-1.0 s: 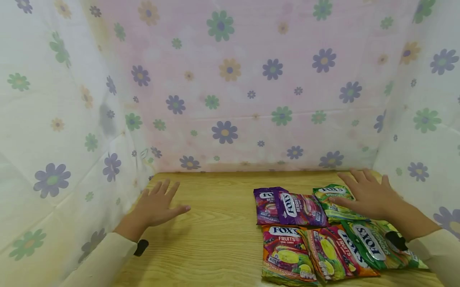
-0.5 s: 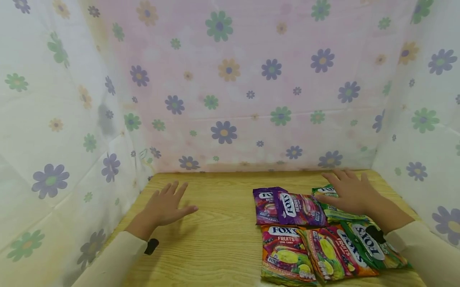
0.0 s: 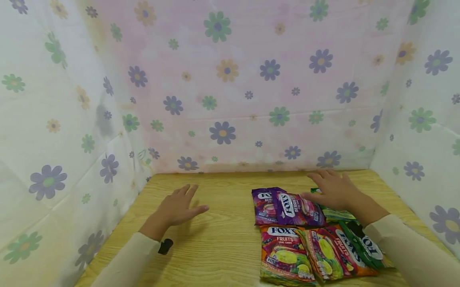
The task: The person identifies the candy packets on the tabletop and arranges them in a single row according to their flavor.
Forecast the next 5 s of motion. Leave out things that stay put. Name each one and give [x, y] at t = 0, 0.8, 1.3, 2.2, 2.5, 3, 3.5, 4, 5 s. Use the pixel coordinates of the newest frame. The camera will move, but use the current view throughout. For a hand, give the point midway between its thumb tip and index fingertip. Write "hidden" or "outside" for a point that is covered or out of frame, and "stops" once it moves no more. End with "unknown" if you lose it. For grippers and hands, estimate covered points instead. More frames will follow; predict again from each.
purple Fox's berries candy packet: [266, 206] [266, 206] [266, 206] [266, 206] [266, 206] [268, 205] [266, 202] [262, 199] [248, 186]
left hand: [197, 195] [215, 196] [227, 200] [245, 209] [249, 210] [251, 208] [253, 206] [248, 202] [234, 190]
right hand: [299, 184] [278, 184] [270, 184] [269, 188] [273, 188] [273, 192] [271, 187] [267, 182] [257, 167]

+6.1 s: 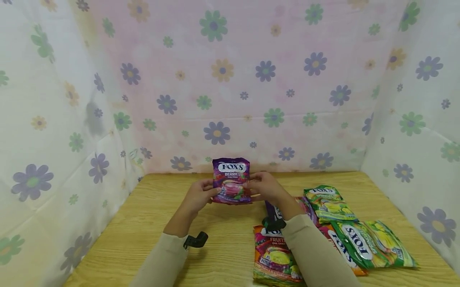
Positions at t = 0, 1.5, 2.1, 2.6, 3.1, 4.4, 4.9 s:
purple Fox's berries candy packet: [231, 181] [199, 185] [182, 189] [171, 194] [162, 199] stops
left hand: [215, 185] [181, 187] [163, 191] [152, 197] [145, 201] stops
right hand: [241, 181] [209, 186] [194, 192] [181, 201] [173, 204] [173, 212] [171, 212]

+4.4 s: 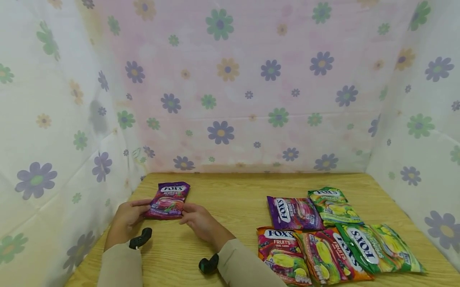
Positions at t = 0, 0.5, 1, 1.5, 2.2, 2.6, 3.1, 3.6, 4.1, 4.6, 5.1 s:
left hand: [146, 203] [145, 202] [142, 188] [157, 180] [186, 179] [203, 183] [221, 193] [241, 205] [265, 221] [273, 222] [272, 222]
right hand: [176, 211] [173, 212] [174, 214] [184, 212] [216, 195] [245, 189] [268, 178] [277, 180] [281, 183] [283, 189] [284, 197]

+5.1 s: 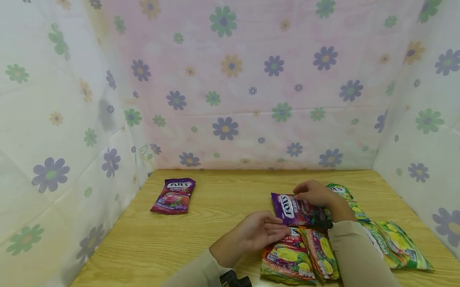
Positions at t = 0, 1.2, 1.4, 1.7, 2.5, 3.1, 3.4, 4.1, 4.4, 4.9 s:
purple Fox's berries candy packet: [298, 210] [298, 205] [298, 205] [296, 204] [290, 197] [284, 190] [281, 188] [269, 183] [268, 183] [265, 181]
left hand: [276, 219] [271, 214] [270, 213] [268, 212] [259, 201] [250, 192] [250, 191] [253, 189] [250, 186] [243, 183]
right hand: [289, 195] [290, 190] [290, 189] [291, 186] [292, 178] [290, 173] [289, 172] [278, 169] [277, 170] [273, 171]

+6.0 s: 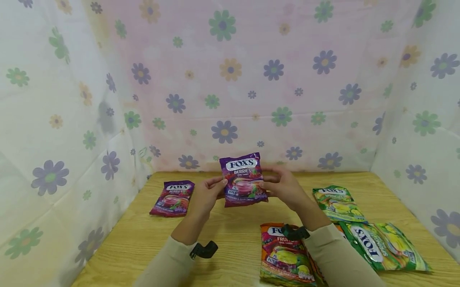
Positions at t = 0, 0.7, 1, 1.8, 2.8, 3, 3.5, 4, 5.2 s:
purple Fox's berries candy packet: [243, 180] [229, 177] [221, 179] [210, 188] [206, 195] stops
left hand: [222, 178] [207, 174] [199, 175] [189, 184] [186, 191] [186, 192] stops
right hand: [253, 174] [238, 174] [230, 178] [220, 188] [217, 198] [216, 199] [216, 199] [215, 198] [212, 201]

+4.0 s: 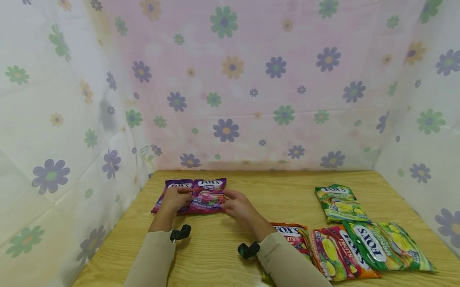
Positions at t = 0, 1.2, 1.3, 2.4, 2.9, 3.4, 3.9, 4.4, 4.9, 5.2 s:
orange Fox's fruits candy packet: [293, 241] [293, 241] [293, 241] [293, 241] [293, 241] [293, 241] [293, 241] [293, 241] [288, 254] [288, 252]
left hand: [188, 193] [187, 194] [187, 194] [190, 193] [208, 192] [228, 202] [250, 211] [263, 219] [264, 224] [262, 222]
right hand: [217, 196] [214, 200] [214, 200] [216, 196] [223, 190] [254, 194] [275, 206] [287, 218] [291, 227] [293, 224]

